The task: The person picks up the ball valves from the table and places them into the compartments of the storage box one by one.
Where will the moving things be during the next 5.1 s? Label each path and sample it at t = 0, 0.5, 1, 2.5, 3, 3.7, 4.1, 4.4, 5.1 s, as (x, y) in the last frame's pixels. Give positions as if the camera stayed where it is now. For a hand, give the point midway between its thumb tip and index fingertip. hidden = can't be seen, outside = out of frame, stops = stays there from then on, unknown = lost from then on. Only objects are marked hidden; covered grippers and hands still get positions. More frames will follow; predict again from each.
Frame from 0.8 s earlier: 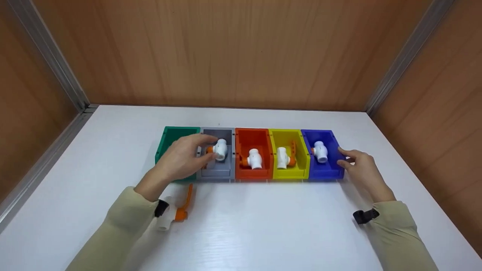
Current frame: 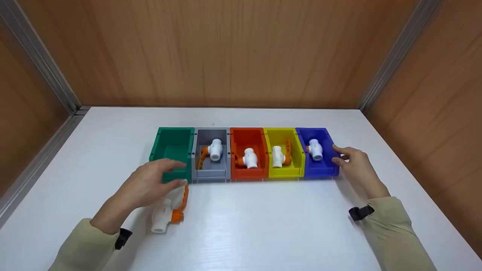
white ball valve with orange handle: (166, 216) (166, 216) (166, 216) (165, 211) (166, 199) (165, 171) (169, 160) (172, 154) (174, 156)
left hand: (182, 175) (176, 197) (174, 212) (168, 215) (168, 204) (167, 174) (171, 161) (173, 155) (174, 157)

